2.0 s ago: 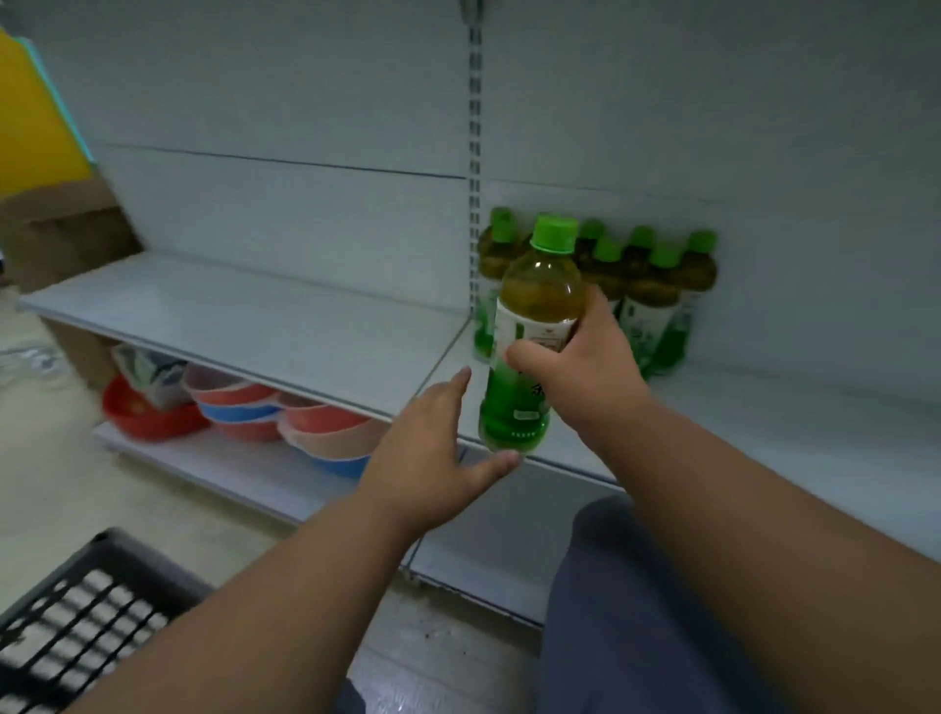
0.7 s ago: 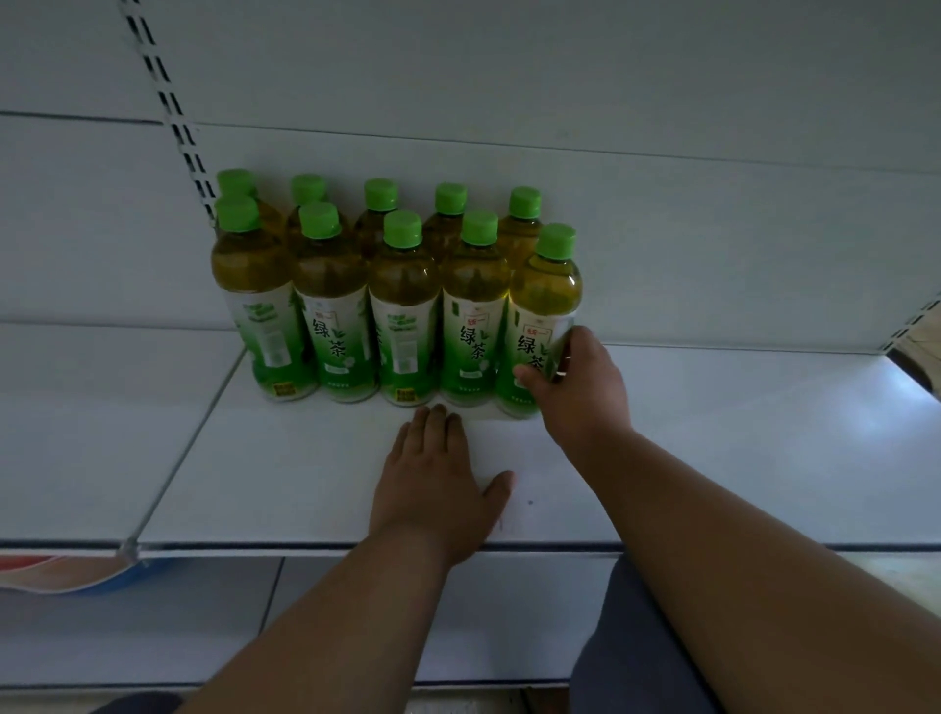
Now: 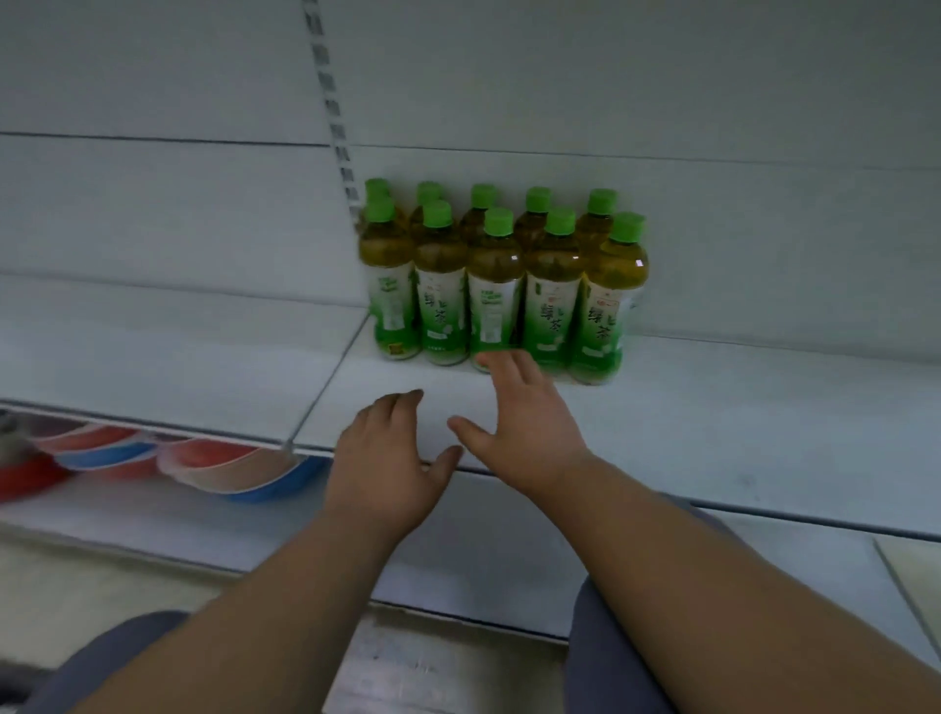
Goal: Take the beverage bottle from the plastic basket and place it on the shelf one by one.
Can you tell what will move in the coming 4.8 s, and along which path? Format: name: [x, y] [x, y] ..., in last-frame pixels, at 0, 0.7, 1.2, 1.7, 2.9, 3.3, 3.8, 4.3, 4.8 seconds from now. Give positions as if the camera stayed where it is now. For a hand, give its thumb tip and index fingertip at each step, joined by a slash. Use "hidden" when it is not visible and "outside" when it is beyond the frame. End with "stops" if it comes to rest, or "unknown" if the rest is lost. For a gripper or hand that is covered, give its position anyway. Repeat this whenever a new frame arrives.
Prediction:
green tea bottle: hidden hidden outside outside outside outside [180, 442] [352, 319] [357, 306]
left hand: [453, 452]/[412, 399] outside outside outside outside outside [276, 533]/[216, 444] [410, 417]/[345, 363] [411, 410]/[339, 364]
right hand: [451, 421]/[478, 359] outside outside outside outside outside [171, 454]/[199, 373] [335, 326]/[370, 282] [349, 345]/[391, 316]

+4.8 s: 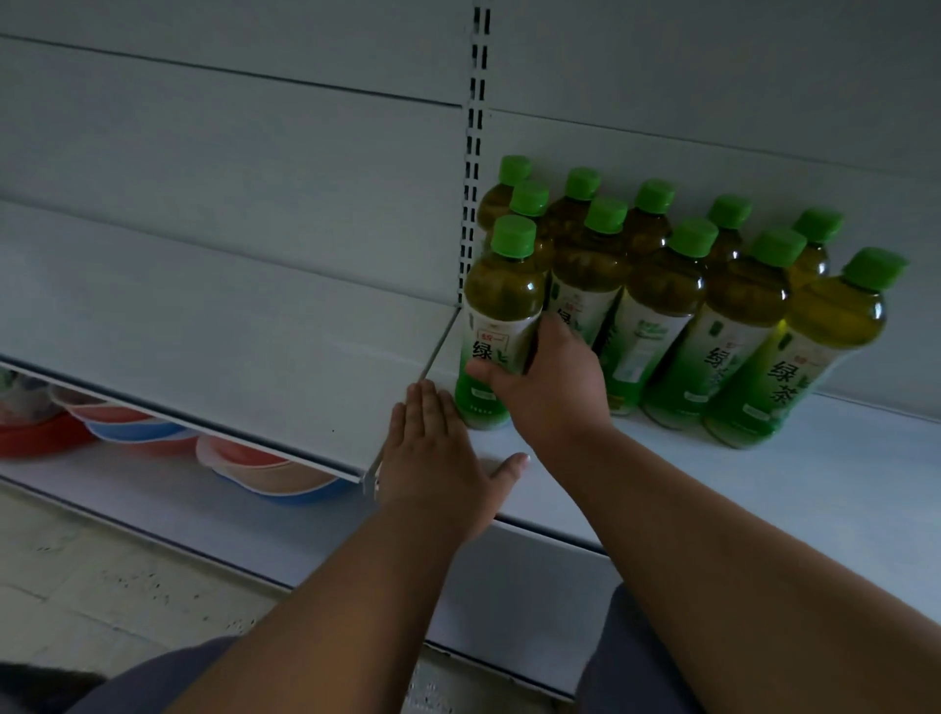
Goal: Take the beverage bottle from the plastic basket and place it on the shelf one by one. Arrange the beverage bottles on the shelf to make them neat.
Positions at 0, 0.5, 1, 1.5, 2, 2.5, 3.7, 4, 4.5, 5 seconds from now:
green tea bottle: outside outside outside outside outside outside outside hidden outside [516, 398]
left hand: [521, 451]/[435, 377] [511, 456]/[437, 382] outside/[34, 611] unknown
right hand: [466, 365]/[515, 333] [477, 387]/[532, 351] [160, 665]/[164, 528] outside outside outside outside unknown

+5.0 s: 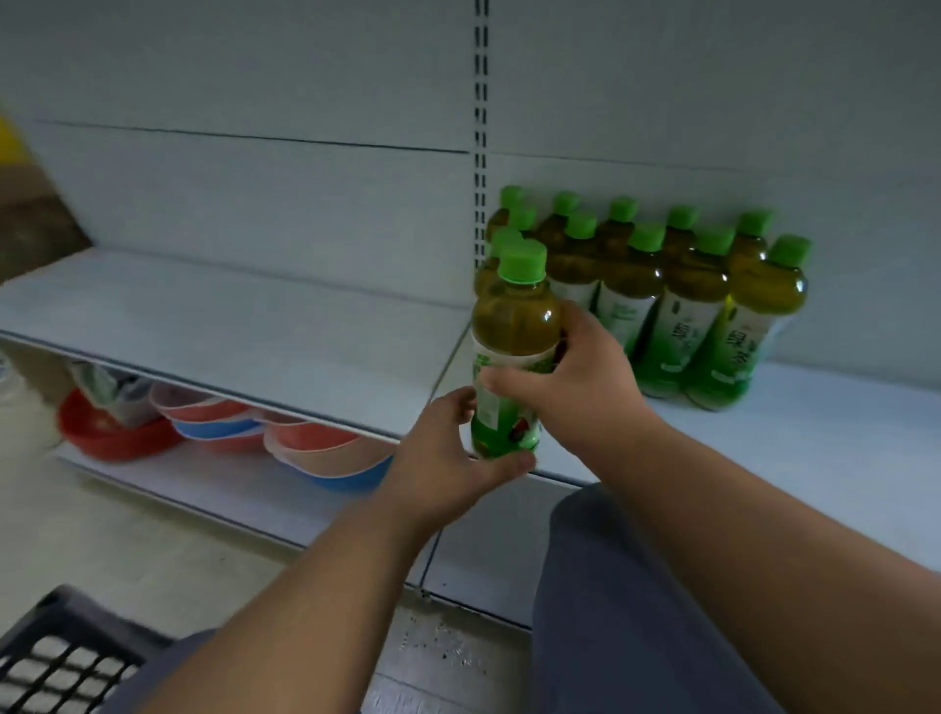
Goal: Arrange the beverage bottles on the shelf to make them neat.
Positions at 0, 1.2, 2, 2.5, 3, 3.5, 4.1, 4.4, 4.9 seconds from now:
green tea bottle: [497, 272] [497, 272] [497, 272] [497, 272] [497, 272] [497, 272] [497, 272] [497, 272] [493, 309]
green tea bottle: [513, 353] [563, 321] [563, 328] stops
green tea bottle: [518, 236] [518, 236] [518, 236] [503, 268] [492, 262] [488, 267] [489, 274] [490, 274] [493, 260]
left hand: [533, 456]/[485, 392] [566, 425]/[470, 374] [492, 421]/[465, 325] [501, 399]/[478, 323] stops
right hand: [482, 376]/[512, 331] [541, 384]/[588, 355] [471, 217]/[477, 211] [502, 235]/[520, 219] [487, 224]/[515, 209] [487, 220]/[518, 211] [478, 237]/[503, 218] [480, 237]/[500, 216] [483, 274]/[497, 252]

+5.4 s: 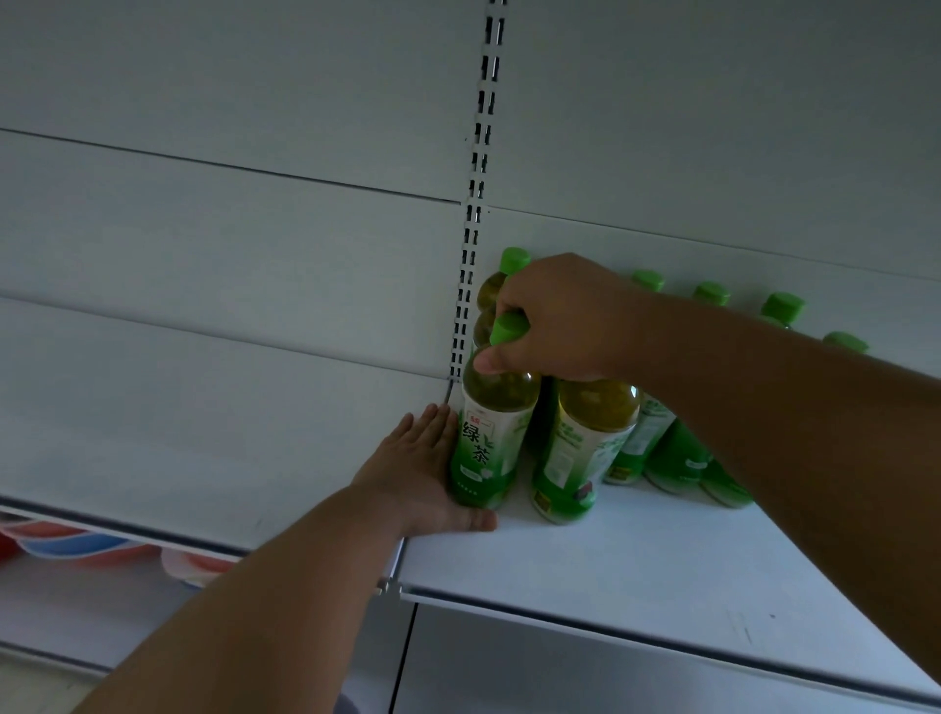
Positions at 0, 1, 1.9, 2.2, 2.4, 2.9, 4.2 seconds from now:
green tea bottle: [485, 339] [485, 339] [510, 341] [519, 342] [518, 340] [511, 334] hidden
left hand: [497, 520]/[465, 411] [495, 494]/[442, 339] [600, 373]/[548, 239] [561, 376]/[508, 247] [575, 360]/[511, 246] [573, 373]/[494, 261] [610, 326]/[542, 242]
right hand: [467, 360]/[526, 337] [558, 295]/[570, 307] [546, 308]/[548, 282] [513, 309]/[515, 281] [510, 309]/[515, 286] [501, 298]/[514, 279] [587, 324]/[586, 298]

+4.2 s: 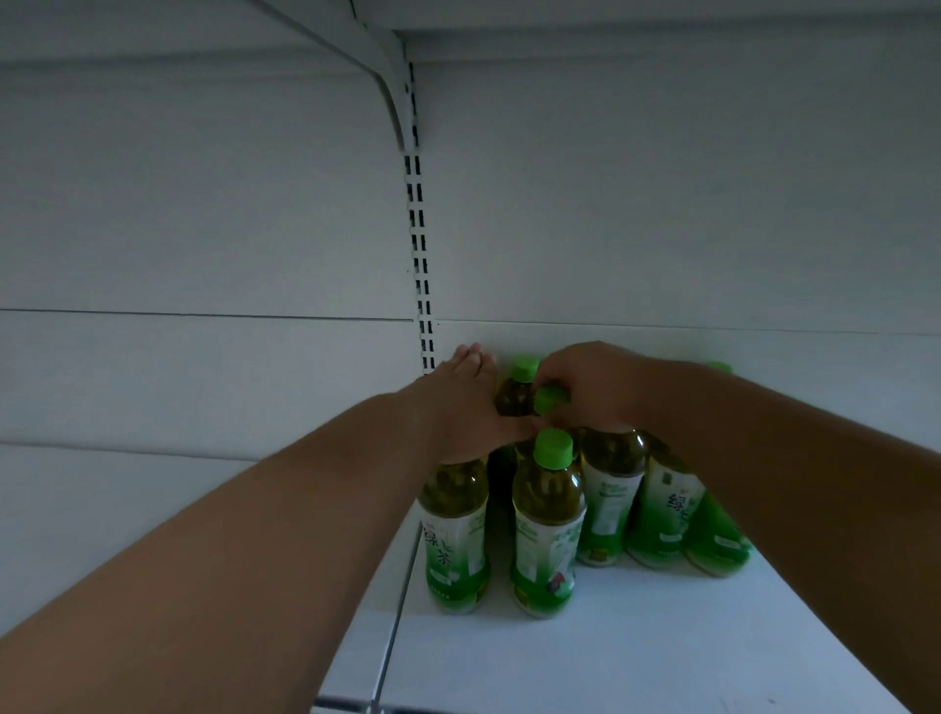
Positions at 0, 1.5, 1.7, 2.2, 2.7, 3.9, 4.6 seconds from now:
green tea bottle: [729, 518] [729, 518] [729, 518] [729, 518] [729, 518] [729, 518] [753, 490]
green tea bottle: [548, 523] [527, 528] [525, 529] [534, 548] stops
green tea bottle: [541, 446] [521, 441] [521, 441] hidden hidden hidden hidden
green tea bottle: [610, 486] [610, 486] [610, 486] [611, 484] [589, 482] [594, 502] [594, 502]
left hand: [547, 421]/[487, 346] [517, 391]/[485, 347] [517, 392]/[486, 345] [586, 400]/[547, 356] [576, 410]/[549, 371] [621, 470]/[611, 349] [681, 469]/[676, 346]
right hand: [534, 417]/[534, 390] [506, 477]/[534, 449] [506, 485]/[538, 451] [607, 421]/[604, 402] [578, 420]/[591, 410] [651, 434]/[644, 393] [736, 427]/[727, 402]

